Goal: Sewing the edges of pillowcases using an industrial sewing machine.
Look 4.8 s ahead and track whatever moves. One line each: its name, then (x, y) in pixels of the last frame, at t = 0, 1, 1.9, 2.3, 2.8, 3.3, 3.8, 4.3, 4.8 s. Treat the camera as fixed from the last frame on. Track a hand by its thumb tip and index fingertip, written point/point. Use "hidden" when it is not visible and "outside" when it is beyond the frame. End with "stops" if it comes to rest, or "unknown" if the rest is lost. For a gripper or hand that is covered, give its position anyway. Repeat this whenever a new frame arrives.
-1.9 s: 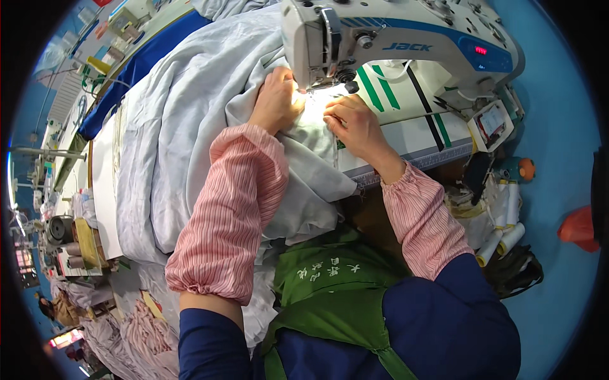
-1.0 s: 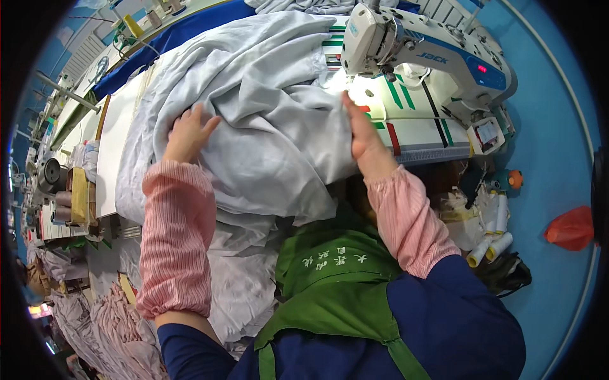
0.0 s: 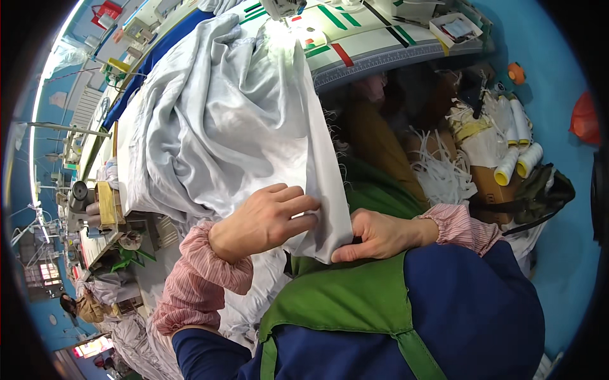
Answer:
pale grey pillowcase fabric: (238, 138) (252, 101) (251, 81) (253, 81) (248, 84) (241, 93) (228, 126) (237, 134) (232, 129)
left hand: (293, 229)/(307, 221) (268, 103)/(254, 81) (235, 60)/(228, 49) (226, 48)/(222, 38) (218, 37)/(216, 30) (229, 33)/(226, 24) (290, 163)/(287, 151) (314, 176)/(302, 152) (286, 206)/(283, 208)
right hand: (334, 260)/(331, 258) (359, 180)/(351, 177) (336, 107)/(326, 100) (319, 74)/(309, 68) (308, 51)/(298, 48) (341, 98)/(332, 89) (308, 156)/(309, 144) (351, 175)/(337, 167) (342, 186)/(328, 182)

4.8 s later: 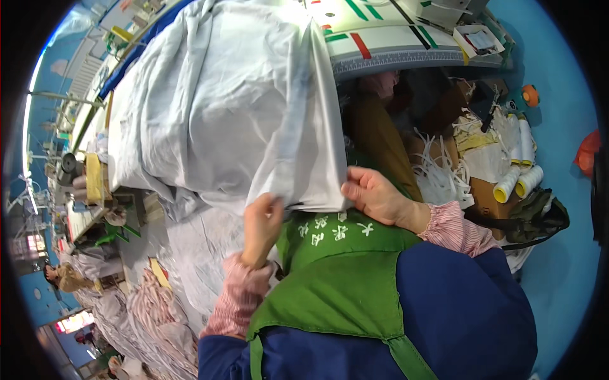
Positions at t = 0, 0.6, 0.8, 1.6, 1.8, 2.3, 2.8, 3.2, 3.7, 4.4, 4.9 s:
pale grey pillowcase fabric: (233, 109) (262, 83) (262, 80) (256, 61) (256, 60) (253, 56) (249, 61) (252, 94) (235, 82) (277, 125) (272, 100)
left hand: (282, 197)/(279, 199) (343, 216)/(353, 208) (343, 213)/(352, 208) (235, 65)/(216, 53) (232, 55)/(212, 48) (228, 32)/(210, 32) (223, 18)/(210, 17) (217, 18)/(208, 23) (306, 165)/(317, 147) (351, 267)/(369, 257) (366, 265)/(380, 255)
right hand: (345, 184)/(330, 177) (362, 235)/(357, 230) (372, 204)/(370, 194) (355, 130)/(347, 119) (349, 113)/(340, 101) (335, 67)/(327, 58) (323, 39)/(316, 34) (351, 81)/(345, 74) (325, 211)/(307, 201) (386, 265)/(379, 263) (400, 219)/(394, 203)

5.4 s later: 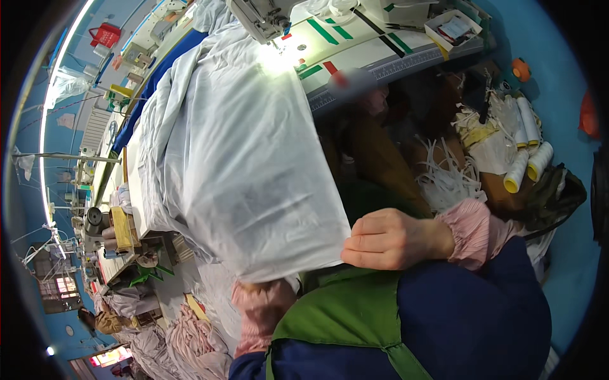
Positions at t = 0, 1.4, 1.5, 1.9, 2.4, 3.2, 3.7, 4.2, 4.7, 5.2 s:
pale grey pillowcase fabric: (243, 152) (252, 105) (253, 104) (248, 104) (245, 104) (247, 130) (236, 124) (229, 133) (210, 137) (192, 100)
left hand: (338, 281)/(348, 271) (236, 70)/(228, 76) (234, 67)/(226, 72) (226, 55)/(222, 53) (218, 42)/(214, 43) (227, 58)/(219, 48) (219, 134)/(207, 111) (191, 205)/(163, 202) (114, 178)/(114, 173) (177, 71)/(178, 55)
right hand: (361, 253)/(356, 250) (338, 145)/(334, 138) (337, 139)/(330, 131) (324, 108)/(314, 101) (302, 74)/(296, 71) (277, 71)/(258, 61) (349, 160)/(333, 139) (297, 167)/(291, 158) (182, 191)/(185, 227) (304, 232)/(278, 261)

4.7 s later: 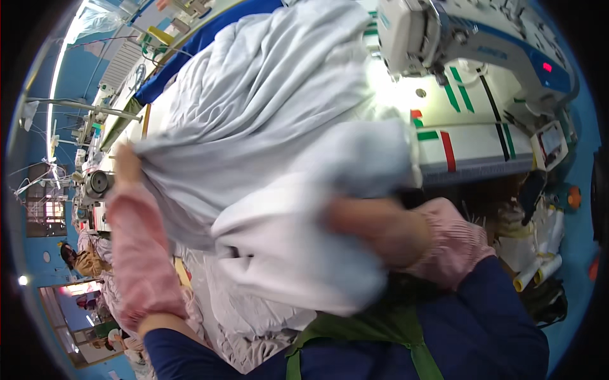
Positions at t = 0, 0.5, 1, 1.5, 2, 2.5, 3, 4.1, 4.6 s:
pale grey pillowcase fabric: (271, 152) (289, 137) (312, 255) (337, 338) (354, 354) (360, 331) (367, 351) (323, 231) (318, 184)
left hand: (130, 150)/(130, 142) (249, 48)/(255, 24) (228, 150)/(226, 134) (254, 220)/(248, 199) (388, 369)/(405, 367) (391, 366)/(410, 362) outside (330, 333)/(334, 329) (387, 167)/(388, 138)
right hand: (268, 290)/(254, 310) (400, 364)/(363, 369) outside/(326, 379) outside outside (425, 355)/(424, 357) (419, 367)/(420, 371) (402, 330)/(398, 324) (409, 322)/(405, 317)

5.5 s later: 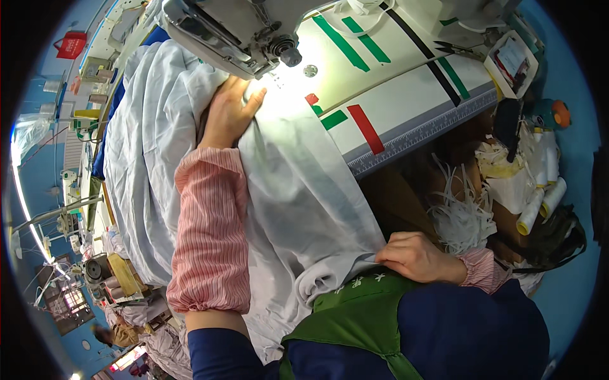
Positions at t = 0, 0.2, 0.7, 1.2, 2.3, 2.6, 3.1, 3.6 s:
pale grey pillowcase fabric: (257, 176) (256, 177) (236, 178) (254, 191) (224, 146) (221, 140) (241, 175) (231, 206)
left hand: (263, 92)/(256, 73) (244, 79)/(240, 69) (282, 145)/(284, 126) (252, 160)/(245, 125) (211, 72)/(208, 55) (204, 51)/(199, 36) (205, 71)/(203, 61) (321, 224)/(317, 218)
right hand: (383, 265)/(380, 260) (380, 252)/(375, 245) (298, 325)/(306, 318) (378, 258)/(373, 252) (331, 146)/(315, 144) (312, 112)/(297, 109) (331, 156)/(314, 157) (365, 240)/(363, 235)

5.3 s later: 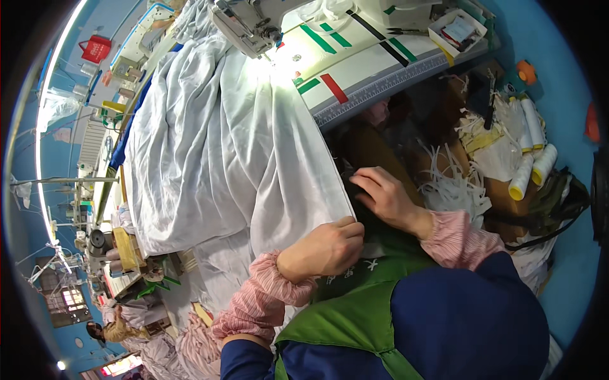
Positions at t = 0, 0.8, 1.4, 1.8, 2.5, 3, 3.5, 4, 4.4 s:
pale grey pillowcase fabric: (238, 157) (224, 123) (243, 115) (240, 119) (218, 127) (217, 116) (217, 103) (204, 92) (211, 119)
left hand: (357, 253)/(351, 250) (287, 110)/(282, 88) (262, 81)/(260, 70) (248, 65)/(248, 56) (193, 194)/(172, 188) (140, 101)/(133, 99) (198, 162)/(184, 148) (224, 140)/(222, 115) (180, 220)/(184, 203)
right hand: (361, 207)/(355, 200) (352, 174)/(342, 167) (324, 123)/(315, 116) (306, 95)/(297, 92) (293, 121)/(292, 121) (257, 120)/(248, 120) (289, 131)/(288, 138) (303, 106)/(304, 108) (299, 133)/(302, 139)

